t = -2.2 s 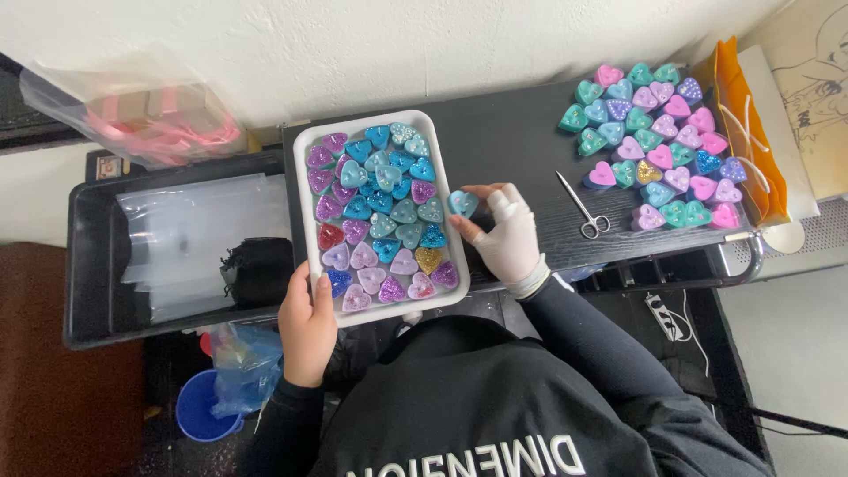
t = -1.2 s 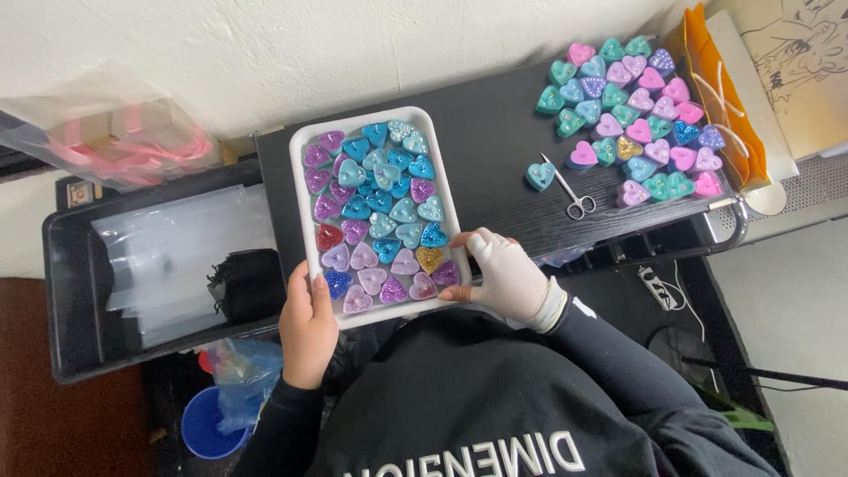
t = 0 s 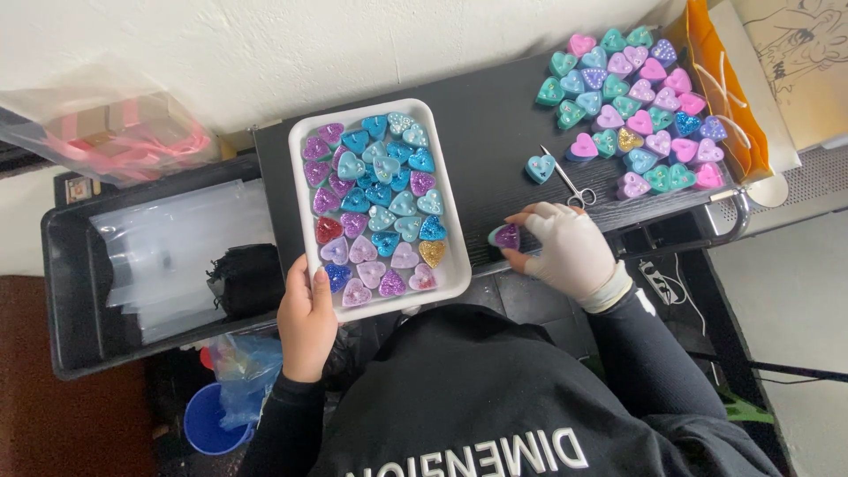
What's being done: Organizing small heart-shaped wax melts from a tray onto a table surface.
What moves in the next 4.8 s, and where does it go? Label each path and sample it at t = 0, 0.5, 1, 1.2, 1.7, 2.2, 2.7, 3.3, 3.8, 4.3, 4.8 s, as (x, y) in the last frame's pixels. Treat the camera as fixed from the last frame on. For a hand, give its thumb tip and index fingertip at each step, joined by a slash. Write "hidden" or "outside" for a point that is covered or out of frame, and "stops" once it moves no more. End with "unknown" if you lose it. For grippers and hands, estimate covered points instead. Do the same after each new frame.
small metal scissors: (570, 184) (571, 186) (582, 217) (595, 228) (549, 295) hidden hidden hidden hidden hidden hidden
purple glitter heart wax melt: (505, 237) (554, 196) stops
gold glitter heart wax melt: (432, 252) (432, 252) (432, 252) (432, 252) (432, 252) (432, 252) (432, 252) (432, 252) (432, 252) (434, 252) (558, 217)
right hand: (507, 259)/(508, 223) (555, 206)/(575, 188) (572, 246)/(589, 238) (579, 253)/(602, 250) (555, 301)/(561, 305) (486, 275)/(486, 269) (500, 279)/(494, 276) (498, 269)/(498, 264) (467, 274)/(472, 257) (444, 275)/(450, 241) (549, 238)/(578, 218)

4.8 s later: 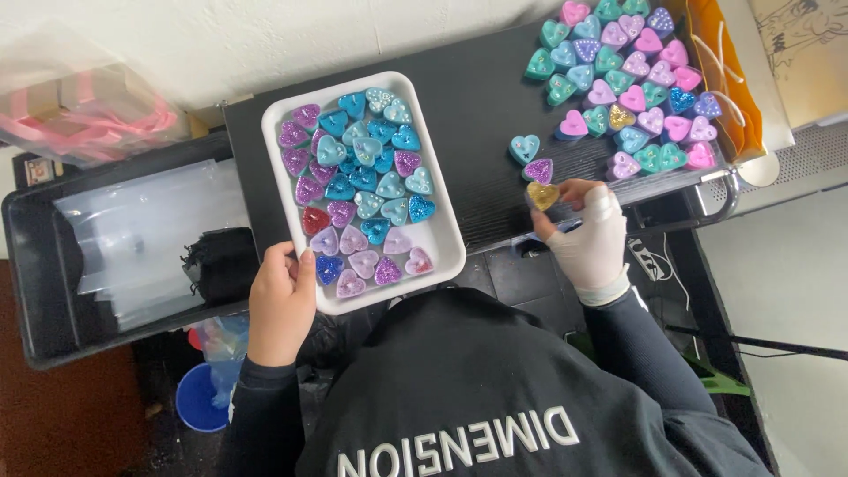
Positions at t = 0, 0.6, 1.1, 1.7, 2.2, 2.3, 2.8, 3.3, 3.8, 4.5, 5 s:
gold glitter heart wax melt: (542, 196) (569, 170) stops
lilac heart wax melt with red flecks: (417, 262) (417, 262) (417, 263) hidden hidden hidden hidden hidden hidden hidden (549, 113)
lilac heart wax melt: (398, 241) (398, 241) (398, 241) (394, 251) (389, 258) (392, 257) hidden hidden hidden (505, 114) (519, 105)
left hand: (310, 255)/(298, 250) (414, 281)/(410, 249) (371, 268)/(352, 241) (307, 265)/(275, 246) (301, 257)/(271, 239) (302, 257)/(272, 239) (305, 255)/(273, 235) (322, 253)/(276, 230) stops
right hand: (532, 218)/(563, 197) (485, 252)/(514, 231) (412, 276)/(424, 245) (401, 268)/(397, 231) (399, 273)/(390, 243) (404, 270)/(393, 242) (408, 270)/(386, 243) (423, 276)/(401, 251) (455, 268)/(411, 219) (508, 117)/(494, 86) (420, 258)/(374, 229)

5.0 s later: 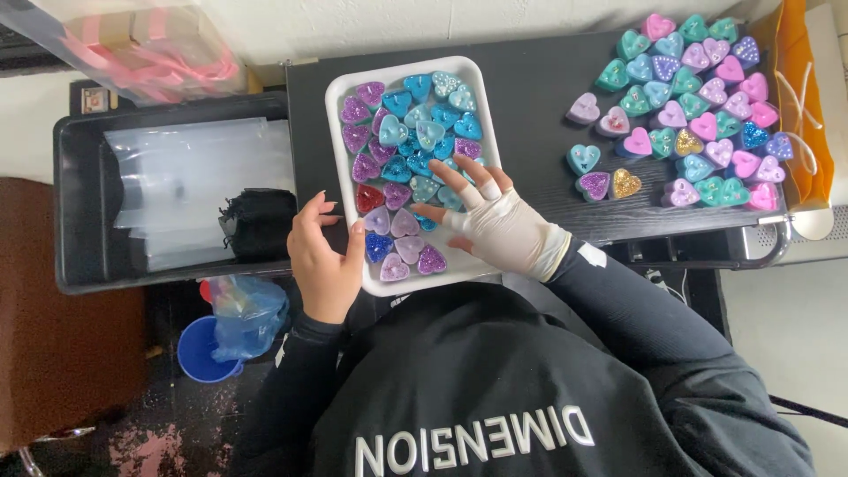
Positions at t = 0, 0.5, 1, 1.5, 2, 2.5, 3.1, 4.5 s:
deep blue heart wax melt: (425, 221) (450, 232) (463, 244) (466, 251) (464, 250) (446, 250) (570, 229) (615, 182)
light blue heart wax melt: (450, 197) (450, 197) (452, 205) (457, 217) (460, 214) (445, 216) (586, 198) (637, 177)
left hand: (361, 226)/(321, 196) (361, 226)/(320, 195) (362, 227)/(322, 197) (364, 227)/(321, 196) (363, 228)/(323, 196) (363, 228)/(326, 196) (364, 226)/(328, 195) (417, 286)/(420, 244)
right hand: (458, 246)/(420, 209) (459, 254)/(439, 221) (469, 269)/(455, 234) (475, 275)/(460, 244) (471, 274)/(455, 240) (450, 271)/(431, 231) (557, 256)/(564, 210) (474, 247)/(473, 195)

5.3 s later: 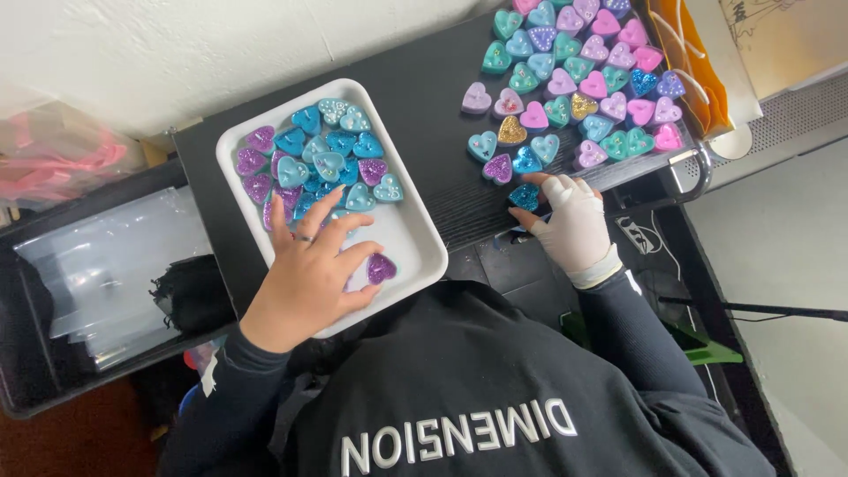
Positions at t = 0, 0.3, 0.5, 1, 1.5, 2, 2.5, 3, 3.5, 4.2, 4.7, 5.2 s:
blue glitter heart wax melt: (525, 196) (547, 167) (548, 169) (534, 164) stops
purple glitter heart wax melt: (380, 269) (431, 172) (461, 148) (462, 117) stops
light blue heart wax melt: (387, 189) (386, 190) (385, 190) (384, 191) (382, 192) (390, 215) (549, 203) (564, 161) (553, 148) stops
light blue speckled heart wax melt: (344, 223) (344, 223) (344, 223) (344, 223) (344, 223) (344, 223) (344, 223) (344, 223) (344, 223) (332, 229) (378, 250) (374, 246)
light blue heart wax melt: (359, 197) (359, 197) (359, 197) (359, 197) (359, 197) (359, 197) (359, 197) (359, 197) (359, 197) (359, 197) (353, 205) (374, 211)
left hand: (375, 289)/(372, 258) (426, 192)/(423, 161) (451, 164)/(446, 143) (422, 159)/(420, 100) (289, 279)/(237, 253) (274, 258)/(225, 230) (273, 256)/(218, 227) (256, 256)/(208, 233) (257, 254)/(205, 234) (265, 260)/(208, 238) (274, 263)/(210, 242) (280, 263)/(213, 242)
right hand: (513, 214)/(524, 178) (540, 184)/(569, 154) (541, 186)/(573, 157) (486, 238)/(495, 215) (385, 222)/(385, 168) (390, 235)/(395, 196) (534, 219)/(560, 192) (562, 178)/(595, 170) (553, 173)/(577, 171) (354, 258)/(314, 215) (385, 277)/(360, 237) (393, 278)/(362, 232)

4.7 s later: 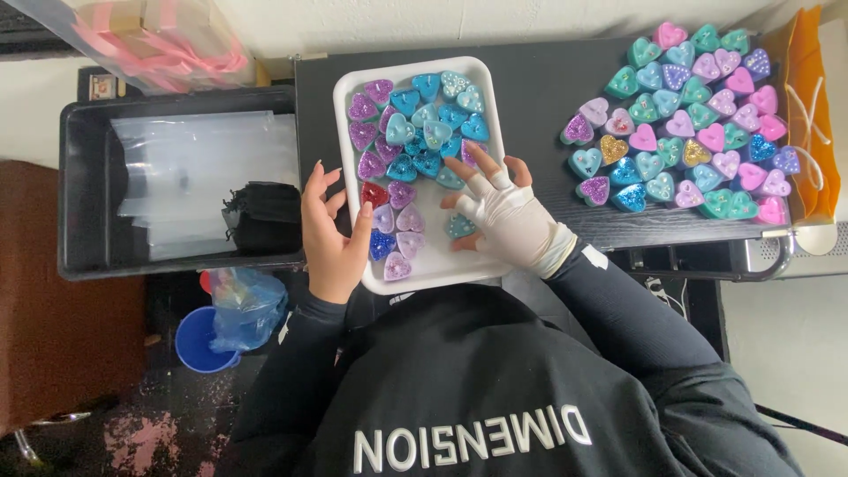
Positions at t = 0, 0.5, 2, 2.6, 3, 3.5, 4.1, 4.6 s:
light blue speckled heart wax melt: (460, 227) (462, 222) (645, 230) (632, 219) stops
light blue heart wax melt: (450, 176) (474, 188) hidden (673, 212) stops
lilac heart wax melt: (396, 268) (396, 268) (396, 268) (396, 268) (396, 268) (390, 268) (433, 255) (468, 246)
lilac heart wax melt: (409, 244) (409, 244) (409, 244) (409, 244) (409, 244) hidden hidden (461, 229)
right hand: (457, 255)/(448, 208) (468, 257)/(457, 204) (663, 244)/(645, 214) (653, 234)/(644, 205) (487, 265)/(473, 242) (412, 268)/(382, 270) (458, 276)/(433, 265) (475, 257)/(460, 242)

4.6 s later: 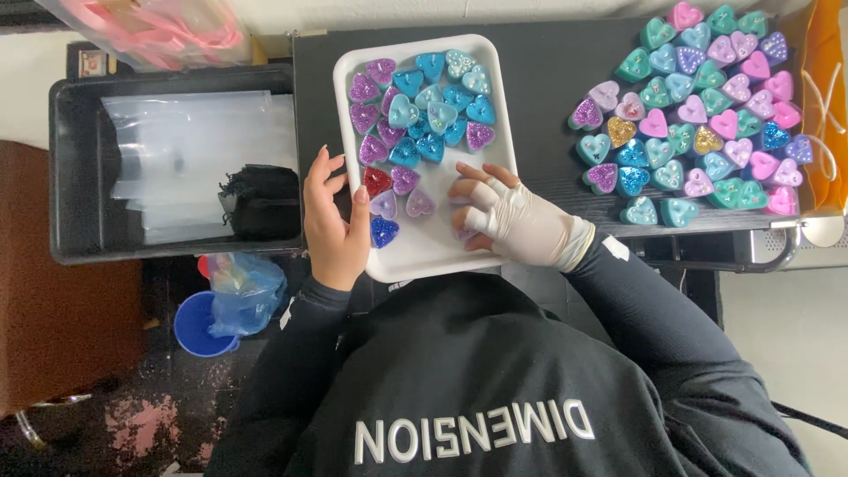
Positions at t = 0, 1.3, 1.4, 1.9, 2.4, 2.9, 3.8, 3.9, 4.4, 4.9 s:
lilac heart wax melt: (468, 235) (608, 232) (680, 233) (703, 213) hidden hidden (702, 207) stops
lilac heart wax melt: (461, 217) hidden hidden hidden (718, 210) (678, 158) (607, 65) stops
lilac heart wax melt: (419, 204) (419, 204) (419, 204) (419, 204) (419, 204) (419, 204) (419, 204) (413, 205) (462, 229) hidden
purple glitter heart wax melt: (404, 180) (404, 180) (404, 180) (404, 180) (404, 180) (404, 180) (404, 180) (397, 184) (446, 216) (455, 217)
right hand: (475, 247)/(460, 230) (603, 251)/(602, 216) (663, 251)/(674, 220) (690, 231)/(708, 195) (688, 211)/(714, 191) (577, 64)/(569, 55) (420, 233)/(378, 147) (416, 240)/(383, 152) (456, 254)/(432, 201) (471, 239)/(450, 216)

